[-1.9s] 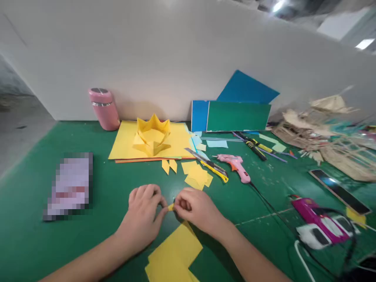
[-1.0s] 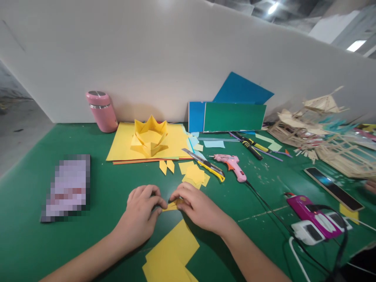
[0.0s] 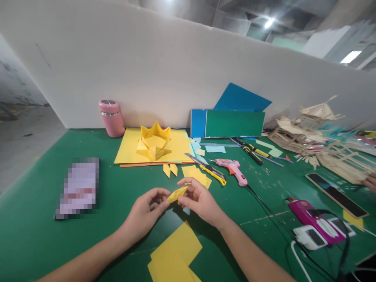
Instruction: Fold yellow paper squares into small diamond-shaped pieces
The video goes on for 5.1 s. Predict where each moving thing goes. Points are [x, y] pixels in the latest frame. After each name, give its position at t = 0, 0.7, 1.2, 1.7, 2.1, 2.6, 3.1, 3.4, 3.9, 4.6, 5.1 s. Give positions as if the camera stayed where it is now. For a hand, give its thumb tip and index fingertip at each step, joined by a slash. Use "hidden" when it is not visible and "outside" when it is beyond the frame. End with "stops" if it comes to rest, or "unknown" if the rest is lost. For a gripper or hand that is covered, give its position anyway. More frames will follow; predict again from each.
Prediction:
small folded yellow paper diamond: [177, 194] [176, 195] [177, 195] [178, 201] [175, 191] [167, 166] [160, 172] stops
yellow paper sheet: hidden hidden hidden hidden hidden hidden hidden hidden [176, 219] [176, 201] [170, 198]
loose stack of yellow paper squares: [175, 255] [175, 255] [175, 255] [175, 255] [175, 255] [175, 255] [180, 254] [184, 255] [176, 244] [174, 238] [181, 236]
left hand: [170, 200]/[170, 197] [176, 207]/[170, 217] [177, 208]/[171, 217] [175, 212]/[169, 222] [169, 202]/[165, 211] [167, 214]/[166, 227] outside/[191, 250] [183, 273]/[192, 245] [169, 217]/[178, 207] [166, 232]/[167, 203] [173, 251]/[190, 254]
right hand: [177, 201]/[178, 187] [170, 205]/[177, 204] [172, 202]/[180, 208] [170, 212]/[172, 209] [168, 193]/[170, 195] [167, 161]/[165, 166] [156, 179]/[159, 171] [167, 171]/[167, 161] [177, 230]/[174, 212] [185, 197]/[183, 196] [184, 190]/[179, 187]

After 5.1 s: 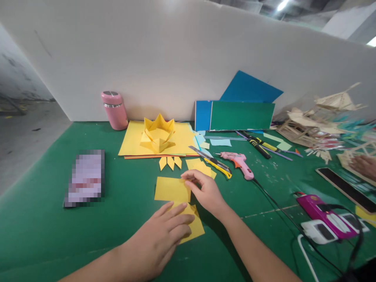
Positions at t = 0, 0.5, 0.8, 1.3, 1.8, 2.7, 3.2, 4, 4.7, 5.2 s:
yellow paper sheet: [173, 190] [171, 199] [156, 181] [163, 184] [172, 187] [173, 195] [174, 196] [175, 195] [173, 198] [173, 198]
left hand: [177, 239]/[193, 242] [161, 202]/[165, 197] [152, 182]/[148, 184] [154, 196]/[153, 190] [165, 193]/[164, 195] [171, 196]/[171, 198] [169, 198]/[167, 198] [169, 195]/[175, 200] [168, 197]/[176, 201] [169, 198]/[175, 204]
right hand: [188, 182]/[182, 179] [183, 184]/[183, 176] [190, 196]/[187, 190] [180, 196]/[175, 176] [177, 195]/[177, 193] [178, 192]/[181, 177] [177, 192]/[180, 177] [177, 190]/[181, 177] [182, 188]/[180, 177] [182, 188]/[178, 177]

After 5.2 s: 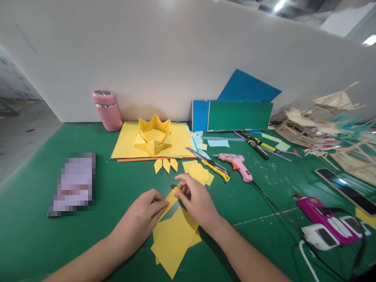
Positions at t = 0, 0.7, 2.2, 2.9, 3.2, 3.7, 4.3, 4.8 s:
yellow paper sheet: [169, 203] [169, 202] [165, 208] [171, 198] [171, 193] stops
left hand: [164, 203]/[171, 209] [165, 204]/[170, 209] [137, 189]/[141, 201] [159, 198]/[157, 204] [161, 200]/[160, 192] [159, 199]/[163, 205] [164, 208]/[159, 212] [158, 207]/[159, 211]
right hand: [178, 192]/[174, 181] [178, 198]/[181, 194] [171, 201]/[164, 197] [176, 195]/[170, 203] [175, 197]/[168, 207] [169, 206]/[168, 212] [172, 209]/[177, 212] [173, 207]/[177, 211]

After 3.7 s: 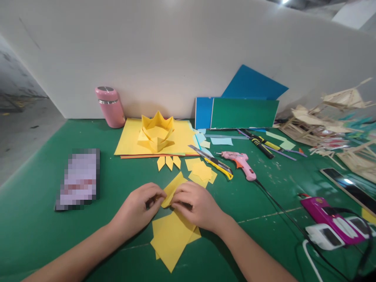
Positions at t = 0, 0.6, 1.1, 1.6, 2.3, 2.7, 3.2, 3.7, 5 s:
left hand: [161, 195]/[165, 202] [166, 204]/[162, 208] [161, 204]/[161, 207] [161, 204]/[162, 208] [158, 206]/[163, 207] [161, 205]/[163, 208] [161, 203]/[164, 207] [157, 203]/[163, 209] [153, 210]/[167, 214]
right hand: [171, 202]/[171, 209] [174, 206]/[179, 209] [176, 204]/[179, 207] [174, 205]/[174, 207] [174, 209]/[168, 208] [173, 207]/[169, 209] [172, 205]/[168, 208] [173, 206]/[169, 209] [172, 210]/[180, 217]

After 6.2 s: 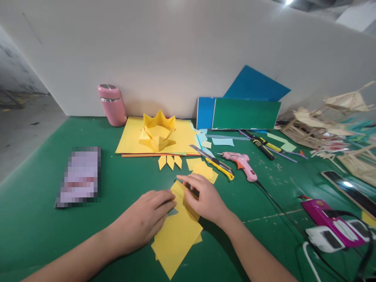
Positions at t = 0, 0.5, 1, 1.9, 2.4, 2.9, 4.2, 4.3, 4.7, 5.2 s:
yellow paper sheet: [183, 198] [185, 199] [184, 207] [185, 209] stops
left hand: [163, 212]/[178, 206] [178, 255]/[197, 239] [167, 210]/[179, 206] [166, 209]/[176, 203] [166, 209]/[176, 203] [166, 210]/[176, 199] [168, 209]/[179, 199] [168, 208]/[181, 198] [167, 209]/[179, 200] [163, 208]/[180, 200]
right hand: [188, 190]/[175, 179] [187, 184]/[177, 178] [182, 191]/[173, 182] [182, 190]/[176, 195] [181, 191]/[175, 198] [182, 192]/[175, 198] [192, 190]/[181, 196] [192, 189]/[184, 197] [179, 196]/[182, 194] [181, 192]/[180, 193]

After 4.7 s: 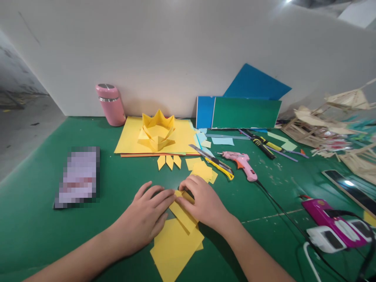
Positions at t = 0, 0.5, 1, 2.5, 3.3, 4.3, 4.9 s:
yellow paper sheet: [184, 211] [184, 212] [183, 212] [184, 212] [184, 214] [181, 201] [177, 192]
left hand: [165, 210]/[178, 200] [162, 209]/[179, 200] [162, 208]/[176, 199] [164, 208]/[176, 200] [164, 209]/[178, 199] [163, 205]/[173, 201] [159, 208]/[171, 214]
right hand: [178, 196]/[181, 194] [180, 192]/[179, 193] [181, 197]/[178, 202] [178, 199]/[178, 205] [178, 200]/[180, 204] [171, 214]/[175, 199] [177, 201]/[177, 207]

